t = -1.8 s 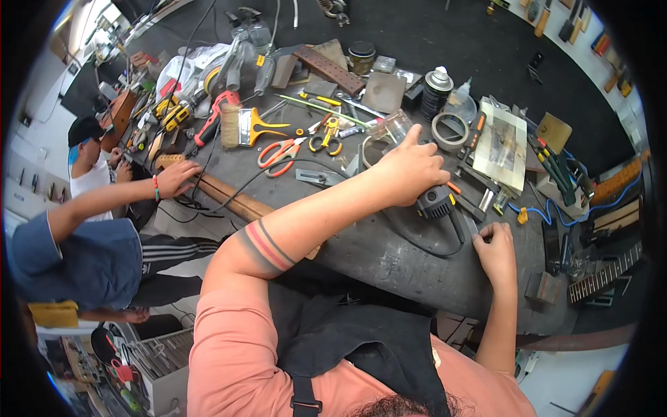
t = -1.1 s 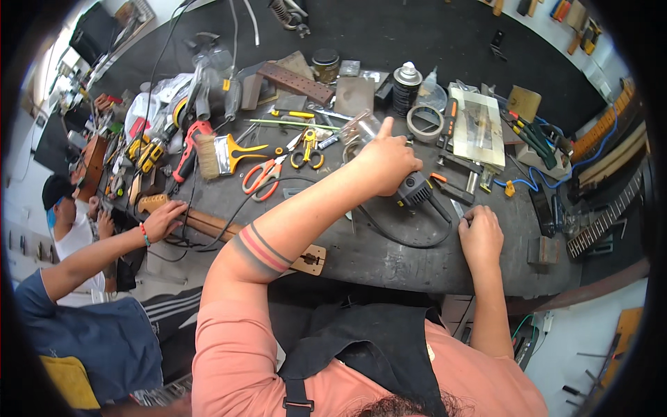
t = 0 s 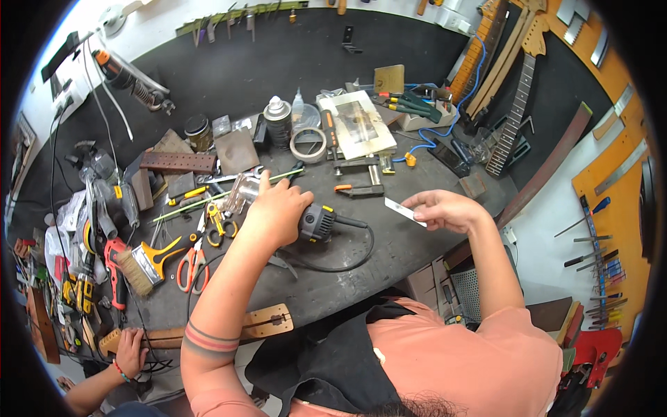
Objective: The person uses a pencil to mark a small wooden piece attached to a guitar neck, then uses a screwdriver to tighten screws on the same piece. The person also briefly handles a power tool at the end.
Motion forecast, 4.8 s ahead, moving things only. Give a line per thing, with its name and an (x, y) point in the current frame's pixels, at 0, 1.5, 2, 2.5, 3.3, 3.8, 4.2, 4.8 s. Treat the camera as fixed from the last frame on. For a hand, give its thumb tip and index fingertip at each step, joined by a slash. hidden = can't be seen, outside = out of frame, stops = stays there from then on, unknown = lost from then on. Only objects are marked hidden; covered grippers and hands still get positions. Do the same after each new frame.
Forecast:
small flat steel straightedge: (405, 212) (208, 343) (279, 328) (270, 328) stops
orange mechanical pencil: hidden hidden hidden (278, 345) (215, 405) outside (195, 406) (256, 362)
left hand: (282, 221)/(302, 203) (205, 351)/(204, 342) (267, 328)/(272, 324) (295, 343)/(289, 333) outside outside outside (271, 346)/(268, 330)
right hand: (413, 215)/(402, 208) (416, 88)/(423, 87) unknown

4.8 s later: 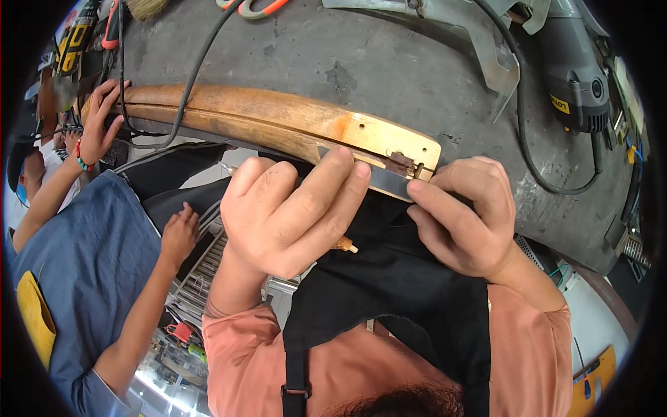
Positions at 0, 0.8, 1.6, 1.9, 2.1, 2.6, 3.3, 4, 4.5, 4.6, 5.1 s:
orange mechanical pencil: (292, 212) (293, 210) (294, 210) (293, 212) (292, 213) (293, 213) (305, 213) (307, 214) (308, 218) (309, 218) (302, 218)
left hand: (337, 188)/(358, 165) (329, 186)/(364, 158) (326, 189)/(360, 162) (330, 193)/(359, 160) (329, 197)/(355, 162) (332, 190)/(352, 164) (335, 191)/(354, 160) (335, 189)/(355, 158) (331, 190)/(353, 159) (331, 192)/(352, 161) (325, 201)/(349, 161)
right hand: (419, 208)/(413, 188) (422, 202)/(418, 183) (421, 205)/(414, 186) (422, 204)/(415, 186) (422, 205)/(415, 186) (423, 205)/(416, 184) (423, 205)/(420, 175) (423, 203)/(419, 172) (389, 225)/(369, 193) (392, 217)/(369, 183) (387, 226)/(371, 183)

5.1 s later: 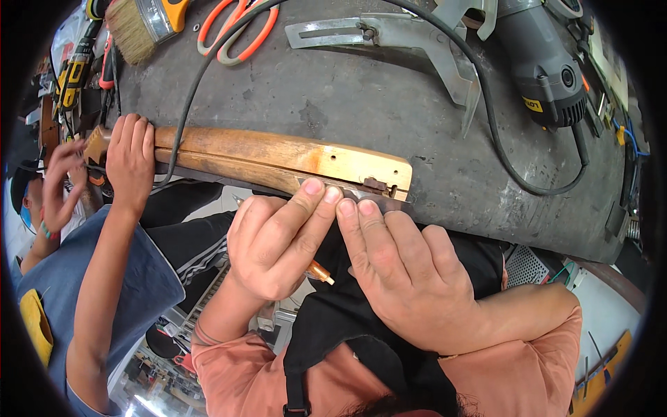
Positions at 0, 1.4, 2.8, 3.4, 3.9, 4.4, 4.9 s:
small flat steel straightedge: (354, 197) (378, 209) (355, 201) (360, 191) (357, 194) stops
orange mechanical pencil: (292, 248) (290, 178) (122, 108) (91, 181) (268, 218) (275, 204) (274, 241)
left hand: (314, 230)/(330, 192) (370, 212)/(353, 180) unknown
right hand: (374, 249)/(353, 210) (372, 254)/(357, 225) (374, 248)/(349, 209) stops

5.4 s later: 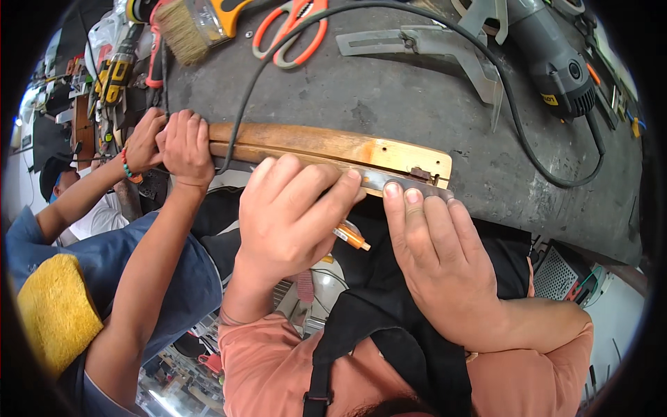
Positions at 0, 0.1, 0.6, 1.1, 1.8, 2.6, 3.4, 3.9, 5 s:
small flat steel straightedge: (398, 185) (407, 183) (405, 176) (401, 182) (420, 197) (415, 196) (404, 188) (410, 203) (413, 156)
orange mechanical pencil: (323, 220) (244, 245) (172, 167) (251, 178) (340, 186) (340, 186) (338, 218) (364, 235) (358, 234)
left hand: (346, 200)/(351, 174) (294, 232)/(295, 189) (96, 167)/(143, 189) (113, 153)/(270, 125) (402, 193)/(383, 179) (409, 201)/(381, 176) (364, 203)/(364, 201) (379, 212)/(392, 225) (385, 176)/(371, 216)
right hand: (417, 244)/(400, 192) (418, 242)/(401, 190) (419, 240)/(403, 185) (415, 243)/(399, 189) (411, 248)/(401, 209) (409, 246)/(401, 208) (422, 239)/(401, 201) (461, 222)/(465, 191) (358, 143)/(347, 107)

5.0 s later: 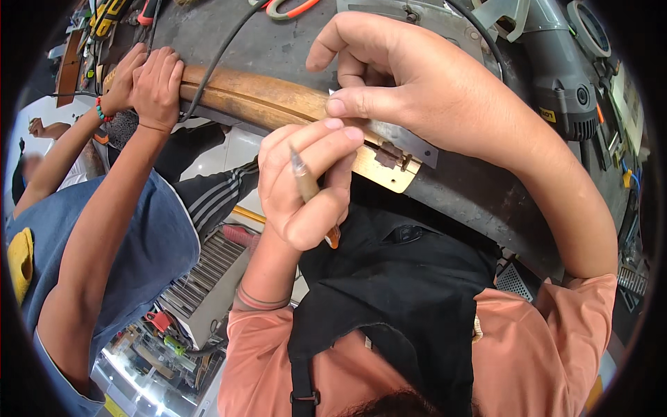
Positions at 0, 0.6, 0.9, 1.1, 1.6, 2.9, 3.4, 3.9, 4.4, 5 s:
small flat steel straightedge: (392, 131) (388, 135) (376, 134) (373, 125) (388, 140) (392, 144) (392, 142) (389, 144) (393, 144) (388, 142)
orange mechanical pencil: (316, 203) (330, 194) (316, 192) (305, 164) (328, 148) (309, 145) (308, 146) (301, 148) (309, 152) (307, 156)
left hand: (357, 148)/(332, 187) (356, 157)/(334, 184) (355, 160)/(328, 185) (355, 152)/(326, 165) (339, 153)/(321, 154) (329, 130)/(312, 142) (328, 130)/(305, 145) (335, 128)/(327, 136) (339, 128)/(336, 132) (338, 136)/(337, 132)
right hand: (334, 103)/(332, 65) (433, 152)/(381, 120) (428, 157)/(369, 126) (418, 160)/(363, 121) (422, 147)/(354, 120) (421, 148)/(360, 126) (420, 148)/(357, 127) (414, 151)/(349, 136) (417, 154)/(348, 141) (422, 150)/(353, 136)

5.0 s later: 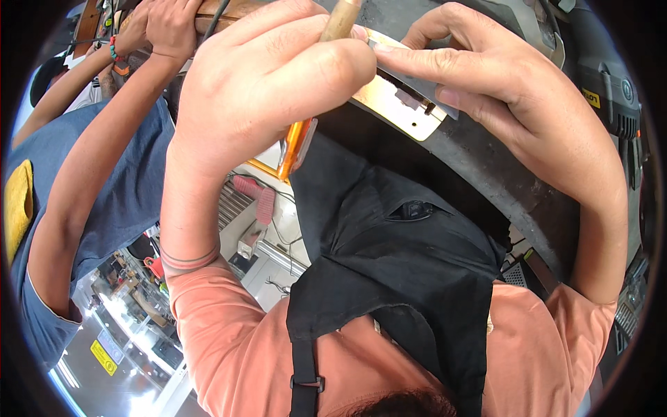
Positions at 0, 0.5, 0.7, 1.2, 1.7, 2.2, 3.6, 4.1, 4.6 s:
small flat steel straightedge: (412, 79) (399, 70) (399, 69) (403, 76) (403, 71) (400, 74) (409, 68) (399, 73) (398, 72)
orange mechanical pencil: (317, 81) (212, 103) (238, 96) (305, 73) (281, 78) (292, 130) (321, 110) (312, 122) (255, 90)
left hand: (356, 69)/(352, 53) (296, 54)/(241, 89) (310, 58)/(255, 83) (329, 61)/(286, 78) (330, 59)/(309, 39) (393, 112)/(358, 78) (388, 99)/(372, 89) (386, 103)/(372, 91) (329, 73)/(305, 65)
right hand: (451, 99)/(372, 65) (459, 95)/(380, 57) (459, 95)/(379, 58) (451, 96)/(370, 62) (453, 95)/(373, 59) (445, 92)/(380, 57) (446, 93)/(384, 55) (447, 97)/(380, 55) (453, 96)/(381, 60)

